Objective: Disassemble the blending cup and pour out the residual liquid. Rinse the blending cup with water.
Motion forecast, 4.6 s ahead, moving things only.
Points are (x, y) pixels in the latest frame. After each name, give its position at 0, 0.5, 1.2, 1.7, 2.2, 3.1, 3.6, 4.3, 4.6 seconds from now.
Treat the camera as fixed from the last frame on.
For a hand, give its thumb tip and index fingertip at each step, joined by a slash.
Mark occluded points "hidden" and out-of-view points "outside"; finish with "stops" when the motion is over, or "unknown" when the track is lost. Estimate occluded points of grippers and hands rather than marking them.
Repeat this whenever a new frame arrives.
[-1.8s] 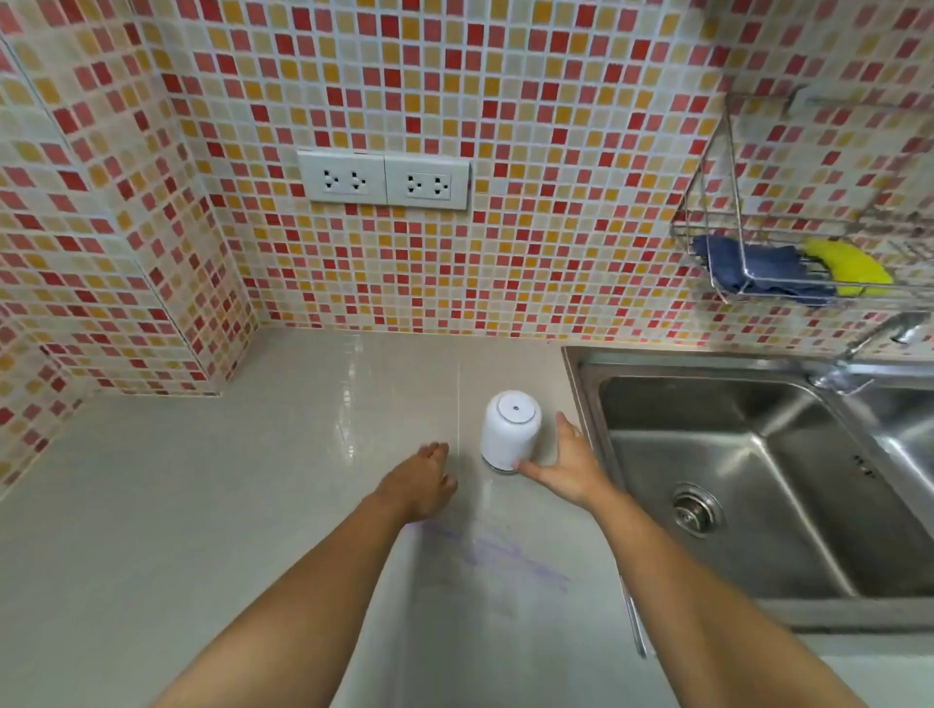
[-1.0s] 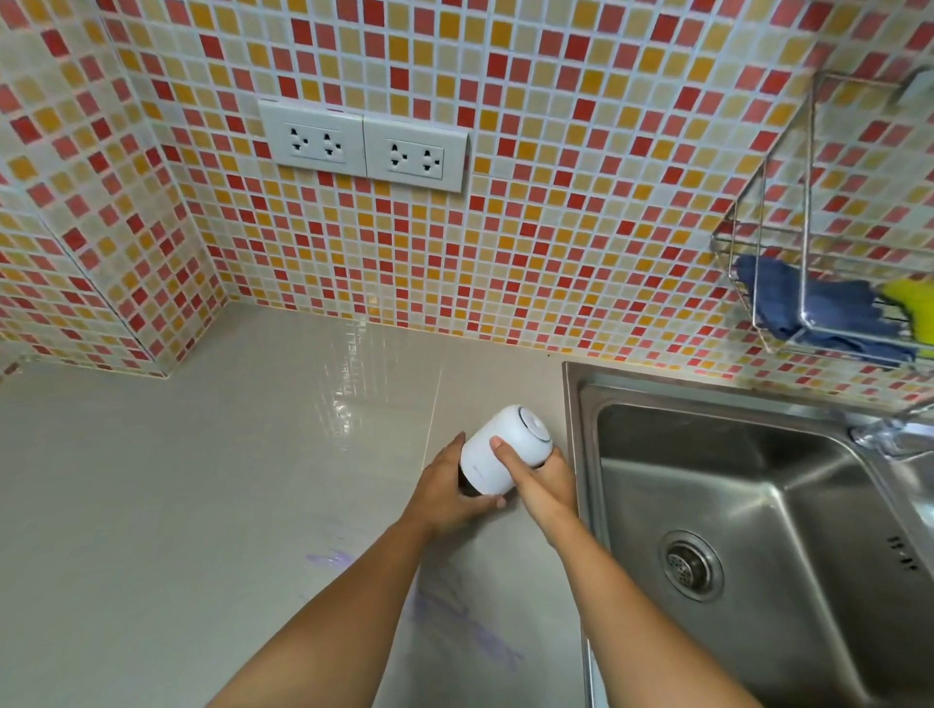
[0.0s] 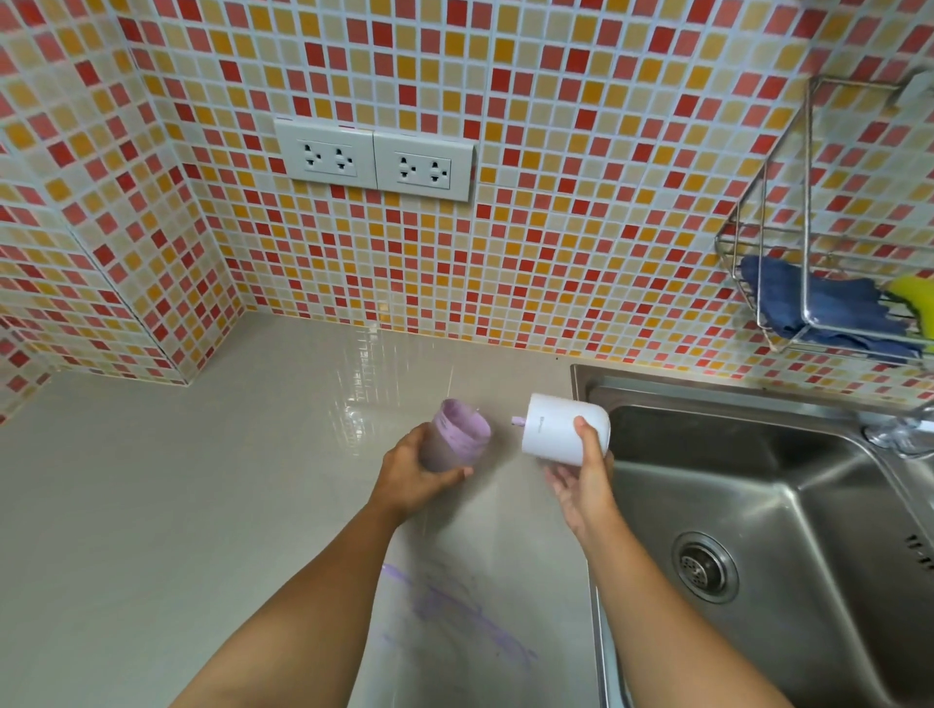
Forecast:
white blender motor top: (565, 429) (520, 444) (507, 463) (482, 475) stops
clear blending cup: (454, 436) (442, 420) (425, 405) (570, 364) (823, 532) (829, 520) (828, 515) (839, 493) (878, 490)
purple-stained stirring rod: (518, 420) (512, 400) (507, 460) (489, 457) (489, 457) (489, 457) (489, 457) (489, 457) hidden
chrome faucet lever: (908, 448) (908, 448) (908, 448) (908, 448) (908, 448) (908, 448) (908, 448) (931, 466) outside
left hand: (472, 469)/(449, 430) (459, 450)/(429, 412) (445, 438)/(414, 399) (606, 421)/(568, 341) (851, 595)/(809, 507) (786, 517)/(828, 491) (847, 563)/(809, 500) (881, 542)/(835, 481) outside/(846, 482)
right hand: (570, 420)/(581, 426) (496, 471)/(530, 445) (472, 514)/(519, 462) (587, 548)/(639, 505) (890, 604)/(919, 572) outside outside (925, 532)/outside outside

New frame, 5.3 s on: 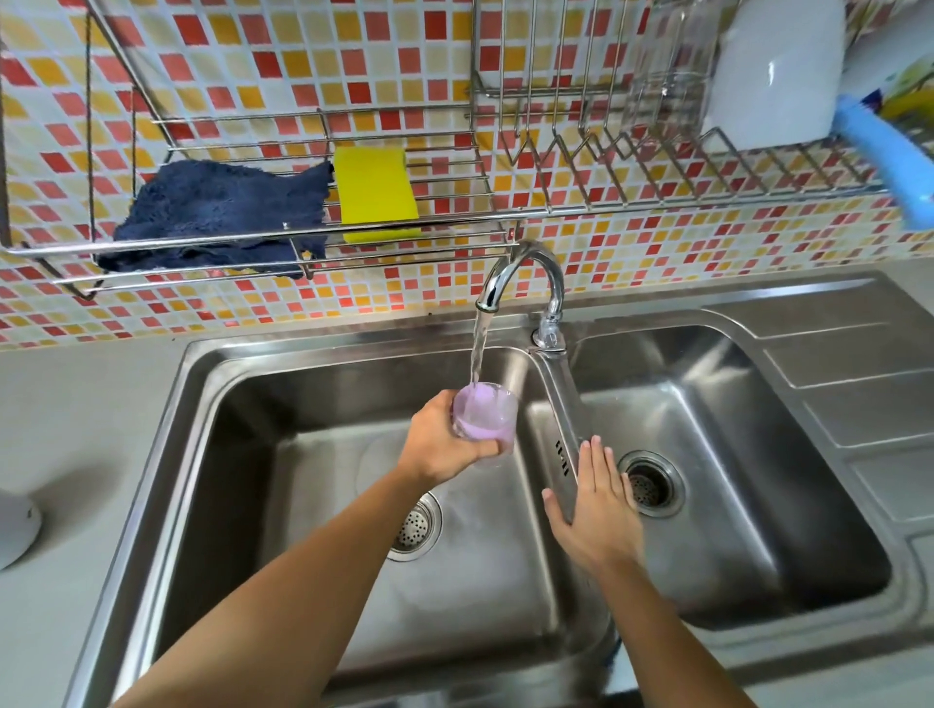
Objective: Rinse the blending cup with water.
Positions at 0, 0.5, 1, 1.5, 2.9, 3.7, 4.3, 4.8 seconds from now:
clear blending cup: (483, 416) (477, 411) (469, 411) (472, 414) (445, 447) (414, 416) (398, 452) (331, 455)
left hand: (503, 445)/(474, 402) (495, 442)/(468, 393) (490, 445)/(460, 395) (491, 448)/(462, 393) (453, 487)/(434, 426) (394, 451)/(440, 424) (417, 493)/(395, 419) (348, 516)/(333, 405)
right hand: (552, 490)/(590, 441) (555, 489)/(592, 439) (554, 491)/(592, 441) (598, 434)/(612, 410) (575, 480)/(591, 441) (581, 485)/(594, 442) (554, 364)/(560, 332) (324, 203)/(403, 152)

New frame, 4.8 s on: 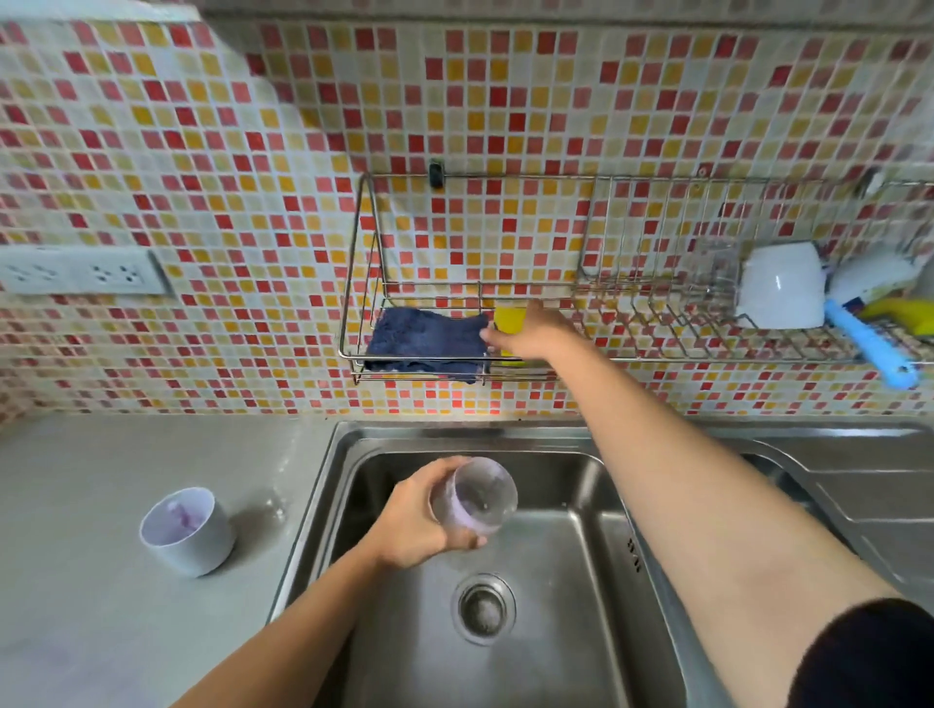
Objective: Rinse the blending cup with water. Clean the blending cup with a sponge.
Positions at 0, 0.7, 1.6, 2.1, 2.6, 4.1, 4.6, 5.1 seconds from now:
clear blending cup: (474, 498) (464, 468) (501, 502) (521, 496) (519, 495) (530, 507) (514, 500) (538, 511)
yellow sponge with green backing: (511, 324) (534, 450) (535, 515) (538, 528) (551, 525) (558, 533) (547, 537) (564, 509)
left hand: (486, 542)/(476, 464) (485, 515)/(463, 439) (508, 565)/(511, 441) (523, 544)/(511, 451) (517, 541)/(510, 448) (531, 548)/(520, 450) (523, 538)/(495, 454) (527, 552)/(530, 450)
right hand: (481, 336)/(525, 308) (555, 487)/(518, 415) (548, 495)/(559, 516) (547, 554)/(562, 546) (560, 535)/(558, 538) (579, 523)/(565, 535) (562, 541)/(530, 540) (578, 504)/(578, 513)

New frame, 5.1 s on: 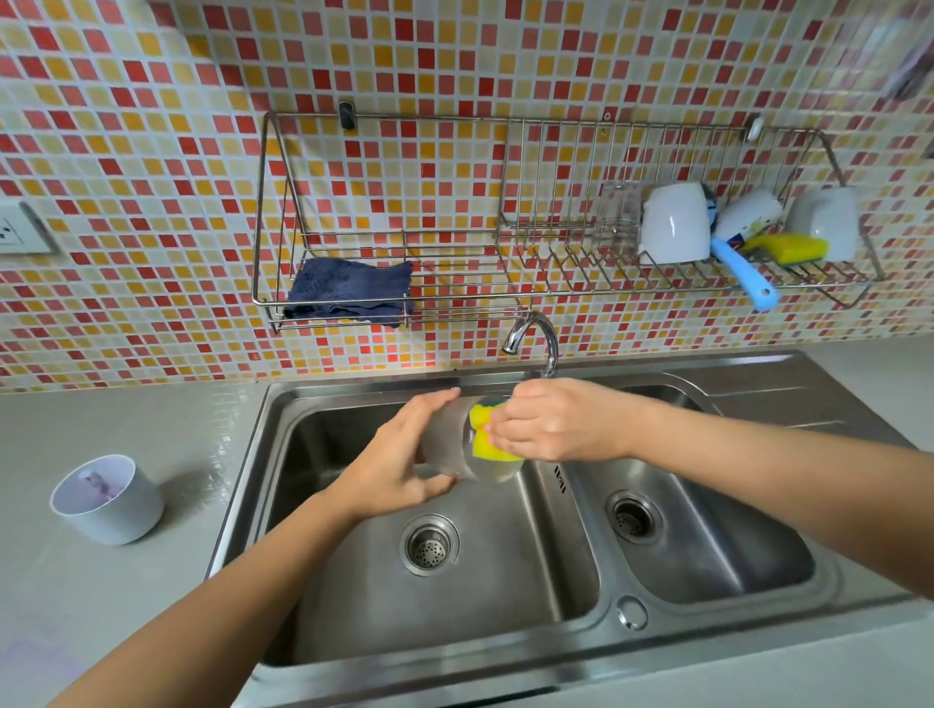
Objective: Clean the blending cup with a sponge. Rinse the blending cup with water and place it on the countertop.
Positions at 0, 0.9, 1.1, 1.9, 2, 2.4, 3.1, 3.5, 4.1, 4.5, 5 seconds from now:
clear blending cup: (467, 438) (463, 448) (454, 431) (432, 425) (435, 434) (394, 416) (416, 412) (446, 410) (464, 413) (501, 410) (503, 411)
yellow sponge with green backing: (492, 435) (488, 443) (481, 458) (498, 420) (502, 350) (447, 259) (443, 277) stops
left hand: (459, 475)/(457, 384) (463, 490)/(455, 396) (460, 470)/(430, 392) (433, 466)/(407, 390) (435, 472)/(408, 396) (415, 460)/(369, 388) (453, 456)/(420, 398) (478, 437)/(446, 406) (492, 435)/(458, 394) (525, 408)/(497, 402) (522, 406)/(492, 411)
right hand: (500, 426)/(502, 435) (496, 435)/(499, 449) (481, 481)/(472, 462) (527, 429)/(477, 394) (526, 380)/(488, 322) (420, 267)/(459, 235) (568, 319)/(567, 318) (544, 405)/(565, 362) (524, 443)/(531, 403) (555, 491)/(569, 500) (556, 526)/(576, 466)

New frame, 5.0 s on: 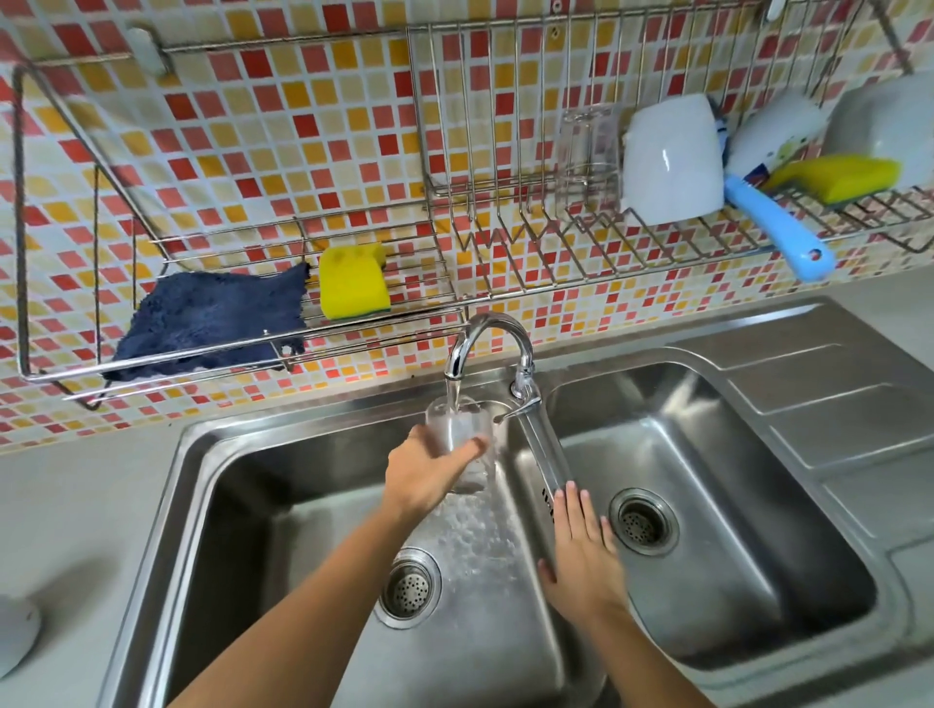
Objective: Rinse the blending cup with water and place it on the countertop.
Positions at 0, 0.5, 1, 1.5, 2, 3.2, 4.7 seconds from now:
clear blending cup: (461, 444) (459, 477) (464, 449) (460, 449) (451, 440) (421, 535) (318, 606)
chrome faucet lever: (517, 410) (517, 410) (517, 410) (517, 410) (520, 407) (538, 394) (538, 394)
left hand: (483, 438)/(449, 443) (493, 477)/(456, 441) (485, 473)/(446, 419) (481, 453)/(448, 406) (476, 460)/(447, 403) (455, 548)/(412, 492) (369, 574)/(325, 512)
right hand: (547, 567)/(565, 490) (543, 570)/(566, 490) (542, 591)/(562, 509) (540, 562)/(563, 493) (536, 422)/(518, 399) (553, 556)/(582, 522) (459, 549)/(481, 500)

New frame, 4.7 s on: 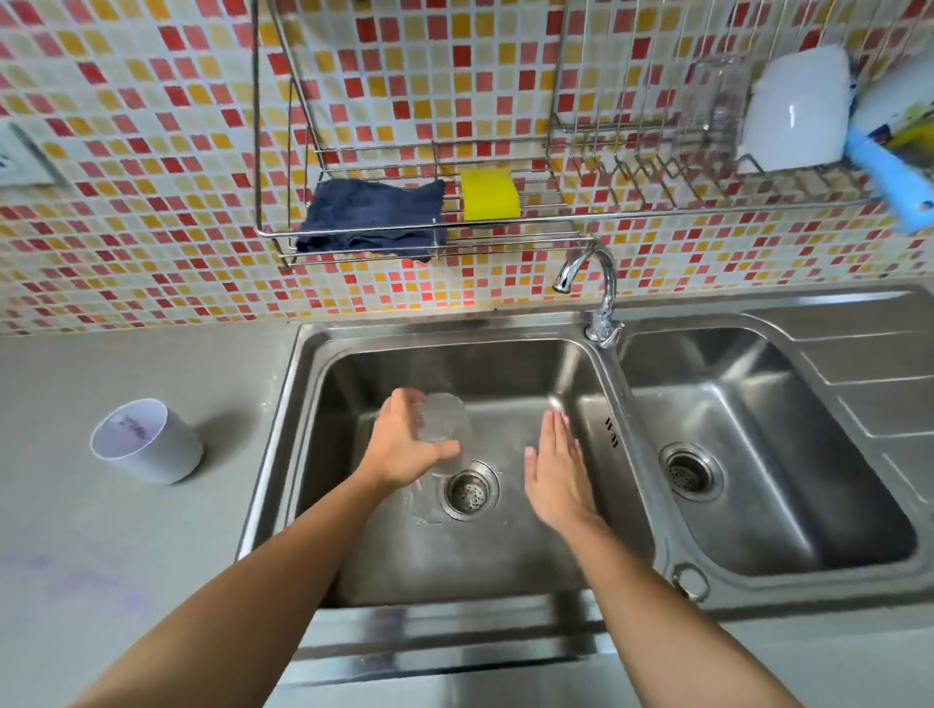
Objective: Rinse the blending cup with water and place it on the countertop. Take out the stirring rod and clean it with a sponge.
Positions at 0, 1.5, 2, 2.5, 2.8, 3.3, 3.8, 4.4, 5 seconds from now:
white blender motor top: (147, 442) (147, 442) (147, 442) (149, 451) (148, 450) (145, 449) (129, 451) stops
clear blending cup: (439, 432) (52, 454) (42, 456) stops
purple-stained stirring rod: (133, 428) (133, 428) (133, 428) (134, 442) (129, 442) (122, 442) (67, 371) (304, 351) (391, 357)
yellow sponge with green backing: (489, 194) (489, 194) (489, 194) (489, 194) (489, 194) (489, 194) (489, 194) (472, 189) (459, 112)
left hand: (457, 441)/(420, 393) (47, 471)/(19, 419) (71, 427)/(100, 408) (101, 433)/(121, 417) (94, 427)/(109, 425) (92, 421)/(98, 424) outside/(7, 360) (241, 334)/(250, 348) (337, 354)/(349, 367)
right hand: (524, 443)/(545, 409) (173, 495)/(223, 450) (89, 472)/(147, 404) (78, 472)/(124, 410) (78, 473)/(125, 413) (82, 471)/(127, 413) (104, 399)/(172, 345) (425, 194)/(481, 143) (467, 129)/(454, 74)

